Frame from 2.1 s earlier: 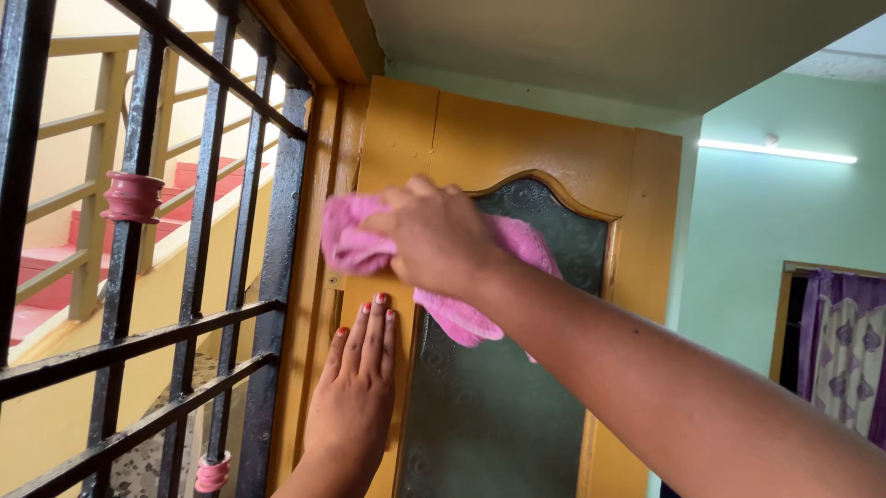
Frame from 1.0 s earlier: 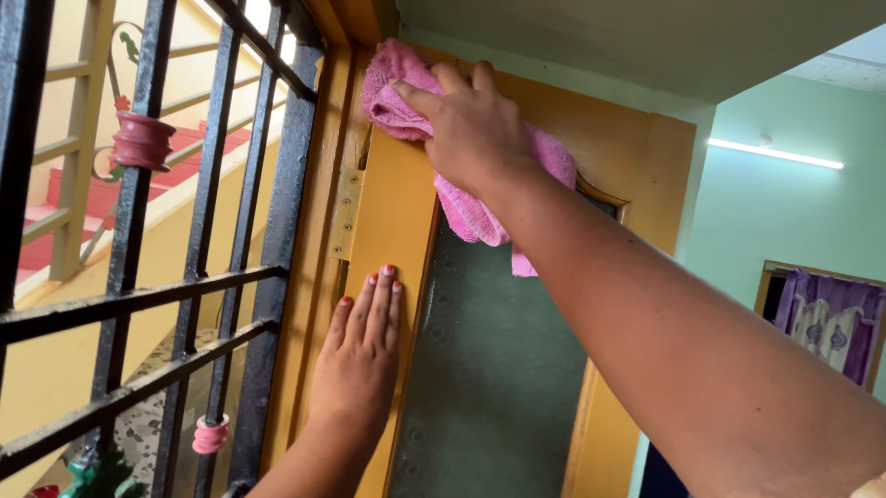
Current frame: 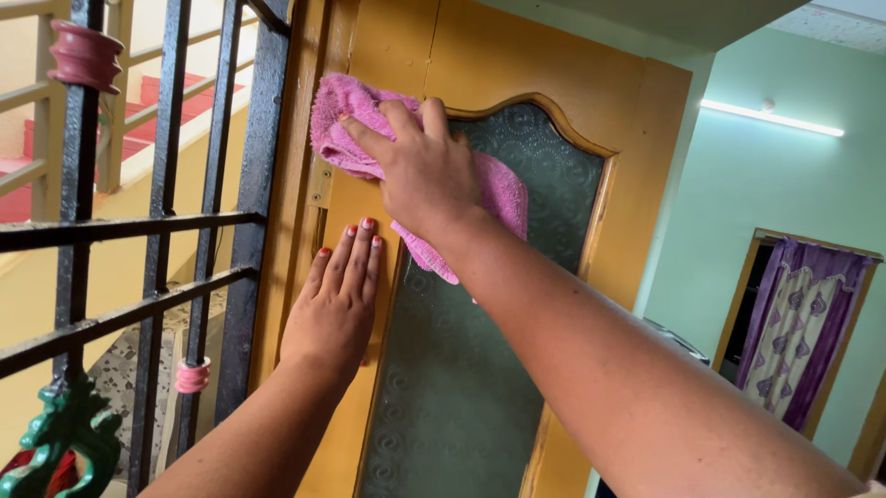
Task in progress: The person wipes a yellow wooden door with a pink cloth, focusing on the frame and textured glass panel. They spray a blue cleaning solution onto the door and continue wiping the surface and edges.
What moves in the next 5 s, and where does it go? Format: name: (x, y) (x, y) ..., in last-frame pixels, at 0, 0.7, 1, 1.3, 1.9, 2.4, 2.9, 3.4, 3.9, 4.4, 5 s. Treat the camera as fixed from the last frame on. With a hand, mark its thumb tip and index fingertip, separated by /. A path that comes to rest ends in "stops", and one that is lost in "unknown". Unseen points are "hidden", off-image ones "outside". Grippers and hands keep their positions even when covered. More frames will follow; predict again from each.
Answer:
pink cloth: (418, 177) (408, 214) (405, 250) (402, 262) (400, 267) (385, 263) (390, 265) (398, 264) (393, 302) (396, 344) (400, 364)
left hand: (356, 338)/(372, 241) (350, 370)/(368, 308) (355, 362)/(367, 304) (359, 357)/(366, 307) (360, 350)/(364, 305) (344, 361)/(354, 304) (348, 349)/(356, 299) (355, 352)/(364, 299) (338, 445)/(347, 376) outside/(342, 445) outside
right hand: (397, 164)/(347, 123) (373, 228)/(330, 180) (364, 254)/(328, 220) (362, 270)/(327, 235) (364, 283)/(325, 234) (346, 285)/(312, 235) (349, 282)/(315, 234) (356, 283)/(323, 241) (359, 315)/(314, 281) (357, 357)/(316, 330) (355, 384)/(314, 361)

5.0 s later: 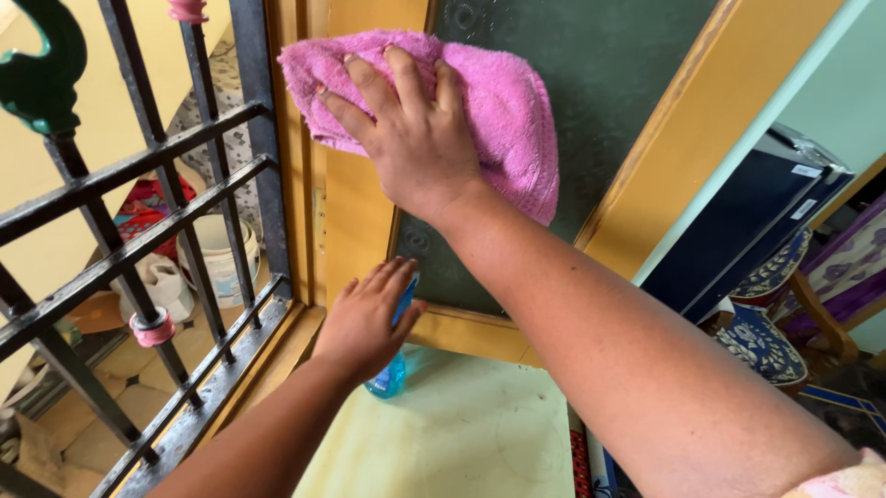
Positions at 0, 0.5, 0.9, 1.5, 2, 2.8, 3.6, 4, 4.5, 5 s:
pink cloth: (426, 119) (428, 117) (428, 116) (418, 132) (411, 198) (419, 268) (423, 299) (425, 321) (439, 326) (516, 339)
blue spray bottle: (389, 362) (394, 356) (352, 372) (310, 419) (318, 381) stops
left hand: (419, 308)/(408, 261) (404, 318)/(389, 291) (357, 330)/(336, 302) (343, 342)/(317, 329) (287, 285)/(296, 256) (314, 236)/(341, 181) (330, 242)/(353, 191) (327, 239)/(352, 190) stops
right hand: (376, 132)/(331, 94) (373, 130)/(330, 92) (380, 130)/(333, 90) (365, 141)/(330, 112) (353, 209)/(329, 183) (354, 289)/(330, 259) (357, 322)/(351, 304) (361, 353)/(366, 341) (383, 367)/(373, 354) (459, 377)/(451, 361)

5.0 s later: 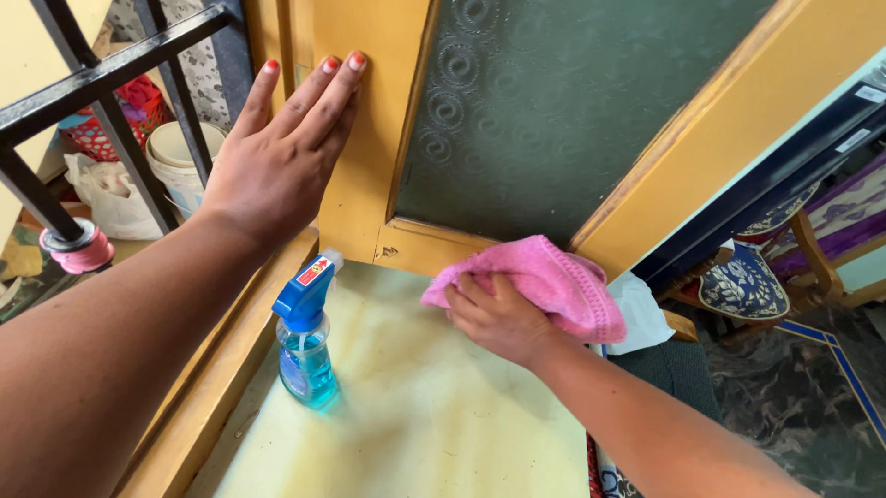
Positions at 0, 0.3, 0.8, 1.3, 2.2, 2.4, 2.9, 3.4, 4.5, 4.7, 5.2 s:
pink cloth: (533, 284) (546, 288) (442, 266) (473, 271) (766, 74) (820, 57) (772, 65) (739, 99) (755, 45) (770, 53) (745, 61)
left hand: (317, 149)/(352, 82) (318, 147)/(352, 79) (319, 154)/(350, 83) (320, 155)/(349, 85) (314, 166)/(350, 91) (312, 171)/(352, 98) (404, 10)/outside outside (423, 67)/outside (421, 61)/outside (432, 70)/outside
right hand: (466, 321)/(458, 303) (477, 315)/(471, 304) (374, 290)/(353, 271) (415, 300)/(405, 286) (787, 57)/outside (871, 2)/outside (744, 29)/outside (712, 61)/outside (726, 29)/outside (735, 20)/outside (720, 25)/outside

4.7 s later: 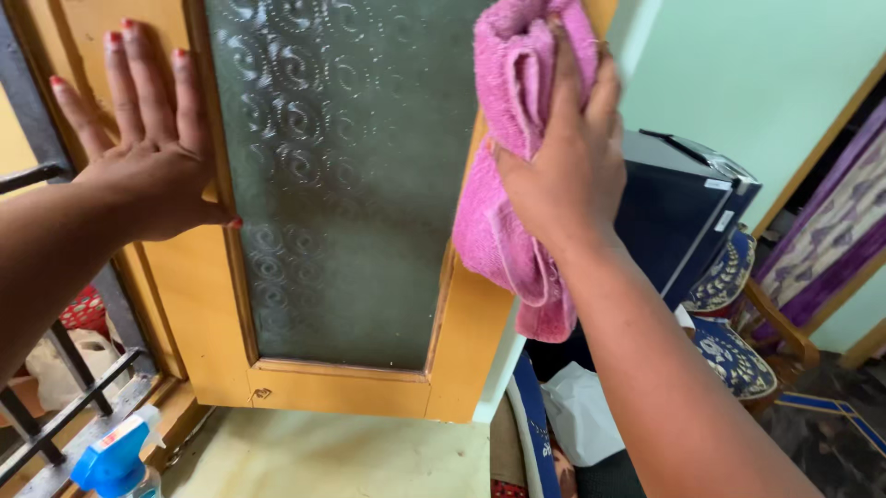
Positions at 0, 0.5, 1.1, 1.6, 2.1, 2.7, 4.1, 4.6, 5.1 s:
pink cloth: (526, 173) (521, 178) (525, 172) (525, 170) (529, 175) (523, 171) (633, 369) (517, 298) (673, 370)
blue spray bottle: (125, 477) (125, 477) (125, 477) (125, 477) outside outside hidden hidden hidden
yellow wooden door with textured glass panel: (353, 104) (353, 104) (353, 104) (353, 104) (353, 104) (353, 104) outside outside hidden
left hand: (246, 218)/(173, 57) (249, 226)/(187, 64) (221, 223)/(183, 72) (184, 443)/(171, 390) (178, 442)/(167, 392) (207, 454)/(187, 442) unknown
right hand: (498, 148)/(570, 30) (496, 151)/(606, 21) (495, 145)/(615, 15) (499, 137)/(624, 1) (503, 141)/(626, 3) (493, 156)/(615, 13) (608, 329)/(588, 210) (572, 428)/(498, 314) (626, 200)/(608, 100)

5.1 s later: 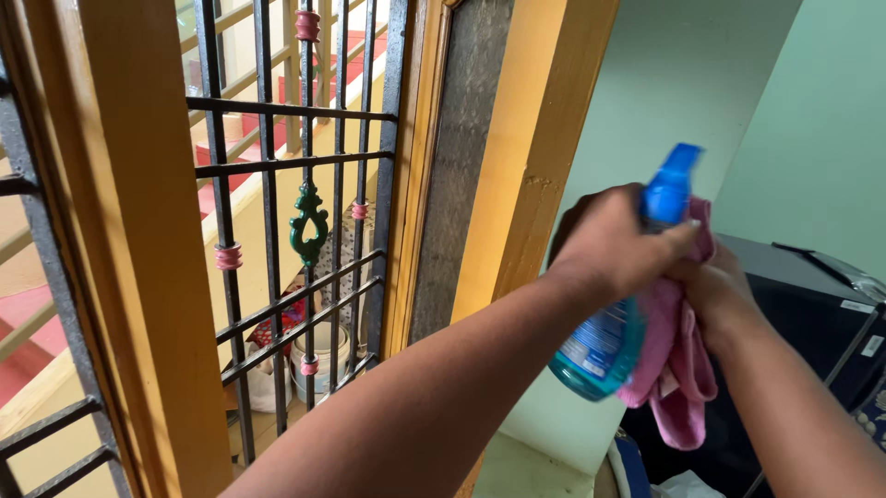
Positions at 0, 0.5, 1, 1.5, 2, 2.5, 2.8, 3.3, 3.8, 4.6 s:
pink cloth: (674, 325) (638, 277) (635, 250) (626, 225) (589, 231) (551, 304) (535, 307) (504, 229) (533, 170) (517, 131)
blue spray bottle: (623, 290) (544, 282) (477, 213) (493, 179) (495, 171) (494, 183) (495, 177) (488, 181) (495, 185) (507, 187)
yellow wooden door with textured glass panel: (464, 194) (438, 178) (447, 150) (480, 134) (484, 130) (479, 130) (483, 123) (478, 139) stops
left hand: (698, 232)/(655, 226) (609, 223)/(573, 214) (521, 187)/(499, 184) (518, 167)/(502, 165) (517, 161)/(501, 160) (514, 177)/(490, 176) (517, 175)/(495, 174) (513, 172)/(487, 178) (519, 168)/(509, 158) (520, 178)/(513, 160)
right hand: (650, 259)/(649, 226) (621, 240)/(634, 197) (621, 219)/(634, 184) (610, 201)/(617, 171) (575, 206)/(583, 180) (542, 289)/(553, 261) (523, 285)/(539, 268) (509, 186)/(543, 147) (537, 138)/(545, 113) (511, 152)/(515, 142)

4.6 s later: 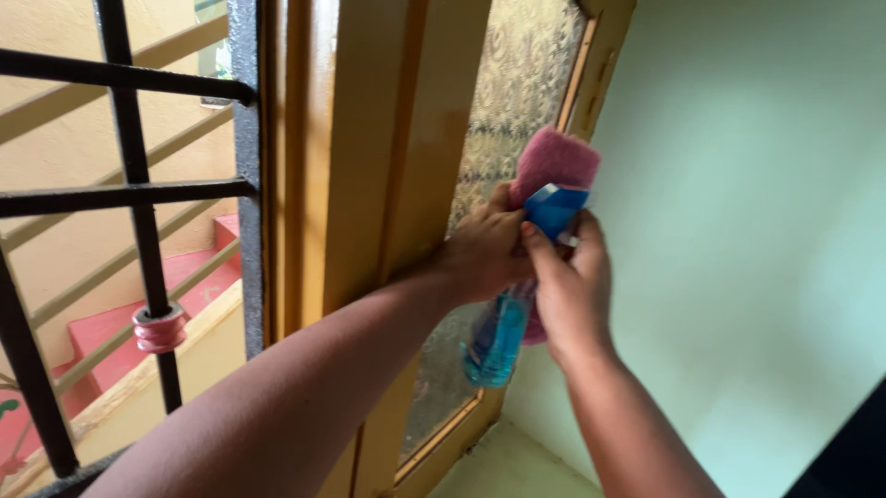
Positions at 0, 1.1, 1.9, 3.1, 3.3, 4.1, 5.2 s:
pink cloth: (551, 187) (492, 290) (487, 302) (482, 310) (480, 310) (484, 294) (573, 298)
blue spray bottle: (515, 290) (658, 233) (642, 242) (572, 461) (562, 461) (570, 443) (583, 484)
left hand: (550, 261)/(543, 229) (483, 265)/(487, 268) (485, 275)/(479, 281) (477, 276)/(475, 282) (476, 279)/(473, 285) (476, 273)/(470, 279) (572, 259)/(573, 252)
right hand: (532, 228)/(543, 208) (667, 136)/(652, 123) (630, 150)/(624, 144) (573, 406)/(588, 397) (563, 417)/(582, 405) (560, 405)/(598, 395) (615, 282)/(586, 239)

